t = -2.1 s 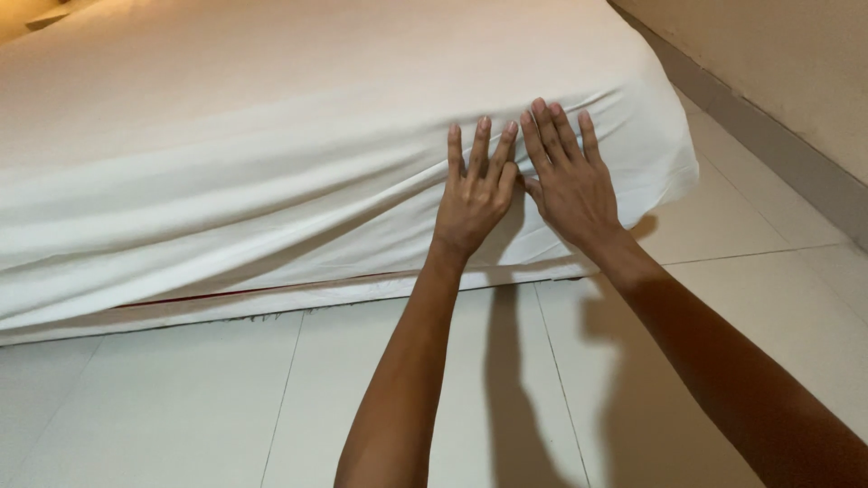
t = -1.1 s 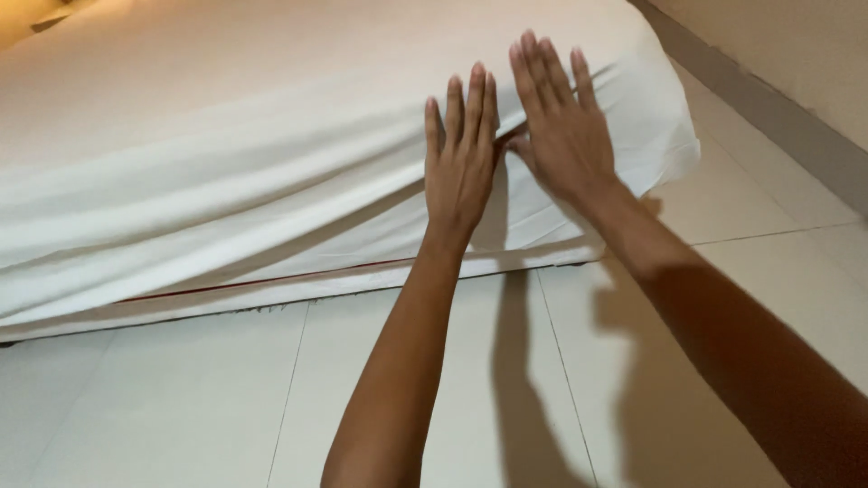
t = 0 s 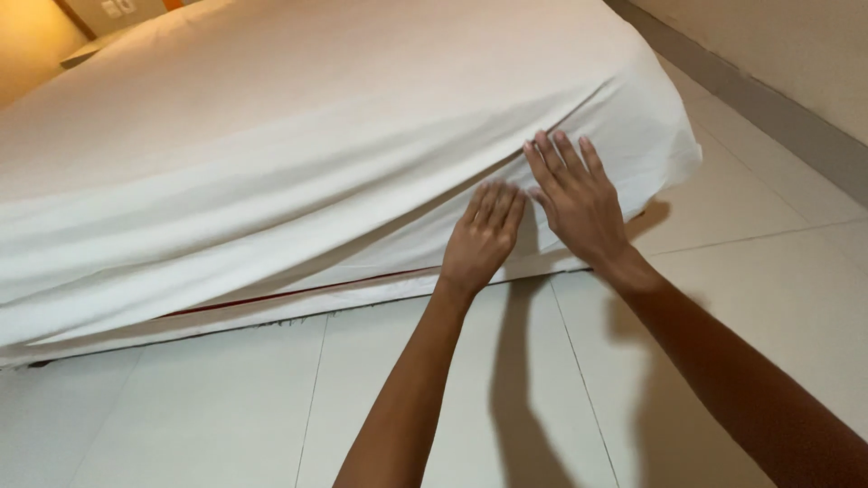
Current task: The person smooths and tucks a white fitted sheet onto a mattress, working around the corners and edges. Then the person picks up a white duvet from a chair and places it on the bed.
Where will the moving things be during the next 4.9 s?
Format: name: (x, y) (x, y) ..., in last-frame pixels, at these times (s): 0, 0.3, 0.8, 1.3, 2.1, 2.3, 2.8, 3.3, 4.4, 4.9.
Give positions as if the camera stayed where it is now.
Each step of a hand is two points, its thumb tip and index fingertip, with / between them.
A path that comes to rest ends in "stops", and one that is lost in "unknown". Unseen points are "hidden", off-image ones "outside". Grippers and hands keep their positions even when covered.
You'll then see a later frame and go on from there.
white fitted sheet covering mattress: (359, 142) (370, 147) (381, 152) (389, 166) (362, 137) (349, 138) (324, 138) (327, 118) (347, 140) (330, 134)
left hand: (502, 221)/(517, 190) (467, 224)/(478, 200) (449, 179)/(476, 139) (457, 159)/(453, 174) (469, 195)/(481, 151) (471, 208)/(482, 164) (479, 224)/(488, 177) (488, 162)/(485, 123) (501, 189)/(492, 131) (525, 222)/(535, 191)
right hand: (530, 189)/(528, 144) (507, 199)/(498, 173) (492, 181)/(481, 129) (486, 160)/(474, 134) (533, 169)/(494, 146) (522, 184)/(486, 156) (531, 203)/(495, 171) (524, 130)/(521, 101) (572, 159)/(591, 108) (557, 199)/(573, 121)

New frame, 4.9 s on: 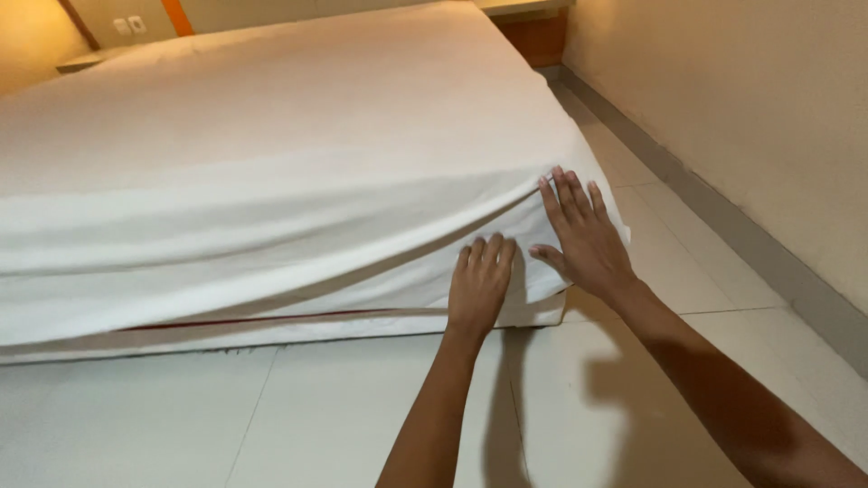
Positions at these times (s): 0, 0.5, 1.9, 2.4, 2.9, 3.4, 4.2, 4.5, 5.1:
white fitted sheet covering mattress: (319, 169) (349, 189) (354, 198) (361, 195) (370, 217) (358, 210) (289, 160) (295, 173) (278, 168)
left hand: (497, 269)/(508, 241) (514, 237)/(534, 192) (531, 252)/(540, 220) (529, 238)/(523, 220) (490, 199)/(499, 167) (493, 210)/(520, 173) (477, 242)/(481, 232) (463, 246)/(467, 194) (471, 244)/(476, 215)
right hand: (528, 251)/(546, 182) (540, 238)/(543, 194) (551, 241)/(546, 223) (546, 240)/(551, 220) (517, 203)/(522, 160) (544, 183)/(518, 157) (522, 231)/(523, 184) (513, 246)/(519, 183) (497, 240)/(497, 165)

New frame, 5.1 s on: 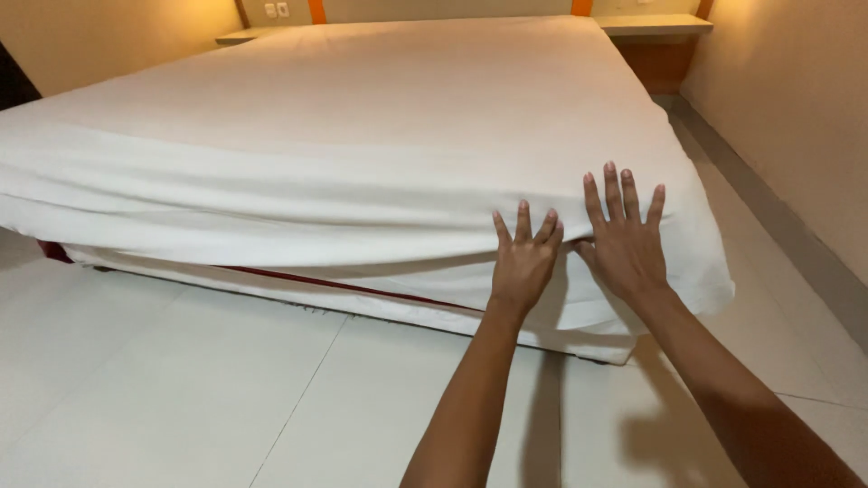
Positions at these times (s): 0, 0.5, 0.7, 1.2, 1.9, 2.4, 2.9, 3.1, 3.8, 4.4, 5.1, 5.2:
white fitted sheet covering mattress: (393, 152) (395, 154) (398, 154) (386, 149) (392, 157) (406, 168) (423, 180) (421, 178) (344, 71) (375, 229) stops
left hand: (547, 248)/(558, 222) (552, 230)/(569, 181) (554, 239)/(575, 193) (552, 253)/(576, 205) (576, 312)/(586, 281) (581, 263)/(594, 214) (577, 239)/(603, 204) (583, 247)/(608, 211) (594, 210)/(606, 174) outside unknown
right hand: (574, 249)/(589, 176) (602, 237)/(581, 188) (600, 241)/(580, 195) (597, 249)/(583, 204) (625, 319)/(629, 272) (589, 266)/(604, 212) (609, 252)/(605, 213) (615, 257)/(610, 219) (672, 176)/(666, 140) outside unknown

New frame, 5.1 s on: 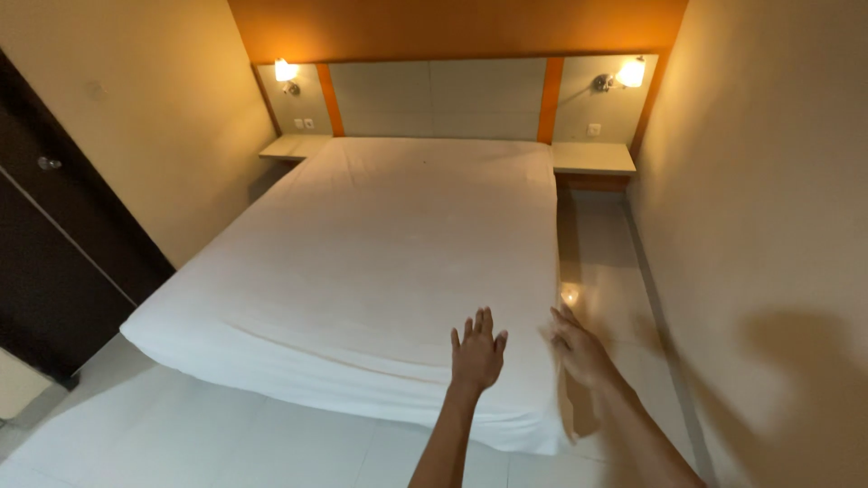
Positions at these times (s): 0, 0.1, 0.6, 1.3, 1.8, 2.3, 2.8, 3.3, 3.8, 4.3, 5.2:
left hand: (505, 334)/(486, 309) (508, 319)/(490, 296) (499, 272)/(483, 253) (416, 273)/(397, 262) (312, 303)/(288, 297) (148, 345)/(123, 337) (106, 321)/(82, 316) (30, 285)/(5, 279) (12, 281)/outside (10, 246)/outside (37, 209)/(37, 198)
right hand: (551, 336)/(552, 309) (556, 323)/(559, 297) (525, 269)/(530, 251) (435, 267)/(435, 244) (332, 296)/(331, 269) (159, 327)/(164, 296) (112, 307)/(118, 281) (38, 278)/(43, 257) (19, 271)/(27, 251) (13, 234)/(26, 218) (40, 202)/(59, 190)

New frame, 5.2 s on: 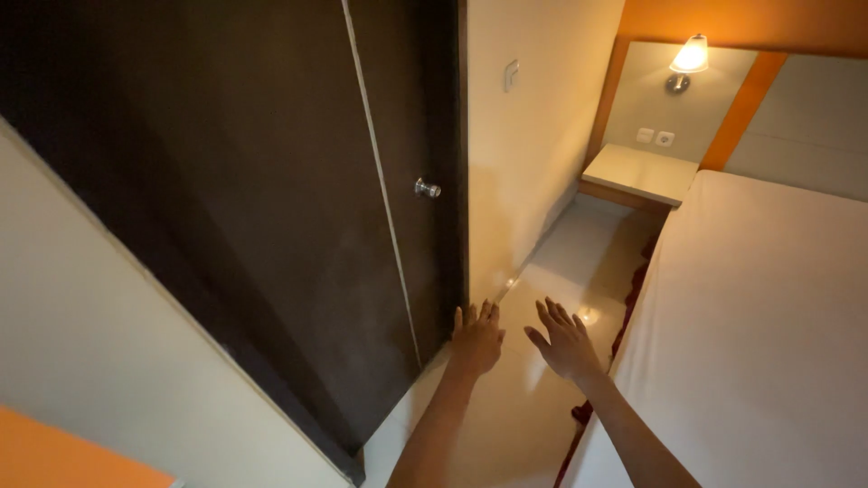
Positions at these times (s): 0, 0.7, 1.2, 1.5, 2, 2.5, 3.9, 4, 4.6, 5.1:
white fitted sheet covering mattress: (753, 339) (753, 339) (753, 339) (753, 339) (753, 339) (753, 339) (774, 285) (770, 285) (763, 288) (774, 289)
left hand: (501, 329)/(495, 303) (533, 240)/(531, 219) (564, 200)/(565, 183) (585, 190)/(590, 174) (624, 174)/(631, 160) (647, 174)/(655, 161) (656, 236)/(669, 225) (657, 236)/(669, 226) (662, 240)/(673, 233) (667, 243)/(679, 235)
right hand: (526, 330)/(540, 299) (553, 242)/(569, 224) (577, 211)/(597, 197) (605, 199)/(629, 191) (645, 183)/(670, 180) (672, 172)/(699, 169) (647, 241)/(673, 228) (647, 242)/(672, 228) (661, 243)/(673, 234) (666, 244)/(675, 235)

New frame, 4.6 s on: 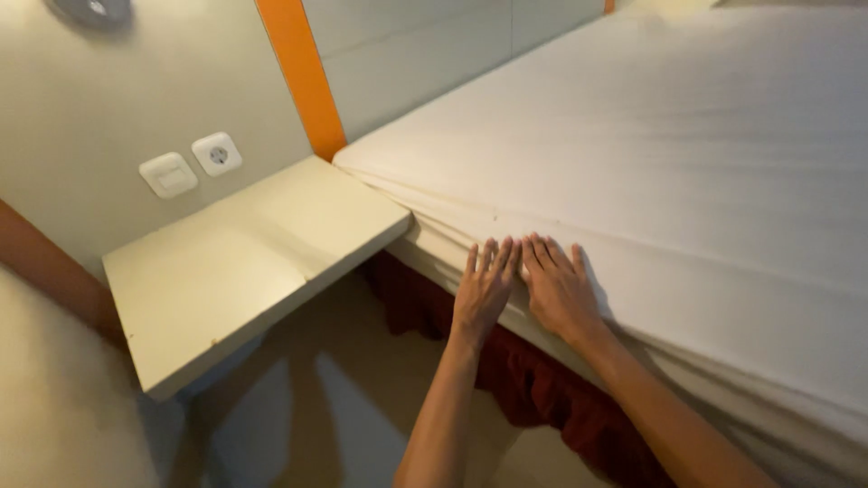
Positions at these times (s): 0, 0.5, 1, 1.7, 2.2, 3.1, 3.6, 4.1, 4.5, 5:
white fitted sheet covering mattress: (644, 197) (651, 187) (653, 188) (664, 182) (665, 182) (663, 187) (664, 185) (668, 185) stops
left hand: (507, 271)/(514, 238) (515, 267)/(516, 233) (502, 266)/(522, 235) (500, 272)/(517, 238) (517, 284)/(518, 256) (526, 275)/(528, 265) (530, 276)/(528, 267) (543, 279)/(538, 247) (532, 260)/(540, 224) (537, 262)/(539, 227)
right hand: (527, 277)/(525, 240) (539, 269)/(526, 238) (526, 270)/(535, 232) (526, 268)/(526, 241) (535, 277)/(531, 238) (560, 280)/(547, 243) (560, 279)/(544, 241) (556, 280)/(545, 247) (569, 272)/(553, 234) (563, 270)/(549, 241)

